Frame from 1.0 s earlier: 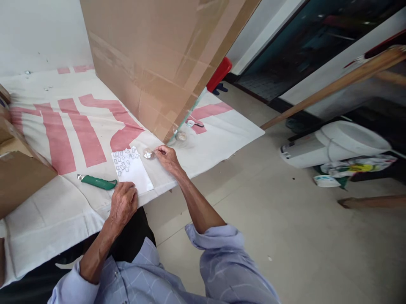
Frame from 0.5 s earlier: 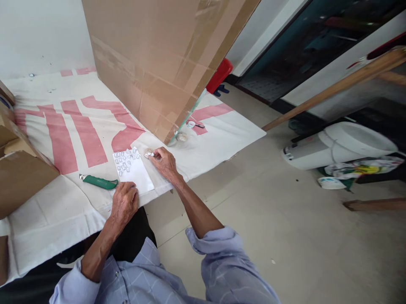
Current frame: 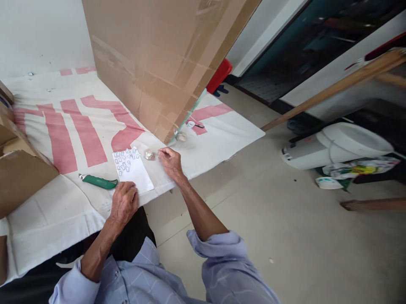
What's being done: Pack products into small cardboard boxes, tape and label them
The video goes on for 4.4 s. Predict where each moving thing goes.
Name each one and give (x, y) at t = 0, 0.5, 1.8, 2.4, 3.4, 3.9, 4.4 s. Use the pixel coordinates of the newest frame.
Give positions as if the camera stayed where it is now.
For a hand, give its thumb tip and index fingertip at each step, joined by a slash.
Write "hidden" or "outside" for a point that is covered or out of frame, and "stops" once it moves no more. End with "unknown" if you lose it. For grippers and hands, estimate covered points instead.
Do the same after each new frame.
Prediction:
small sticker: (159, 151) (141, 178) (136, 183) (137, 181) (138, 164) (135, 163) (135, 162)
left hand: (134, 191)/(139, 195) (143, 185)/(141, 179) (140, 187)/(137, 183) (136, 184)/(134, 189) (137, 194)/(142, 193) (138, 194)/(141, 198) (137, 194)/(142, 199)
right hand: (157, 152)/(157, 155) (141, 178)/(139, 184) (133, 186)/(136, 188) (135, 185)/(136, 180) (139, 165)/(140, 167) (137, 163)/(134, 166) (137, 164)/(134, 160)

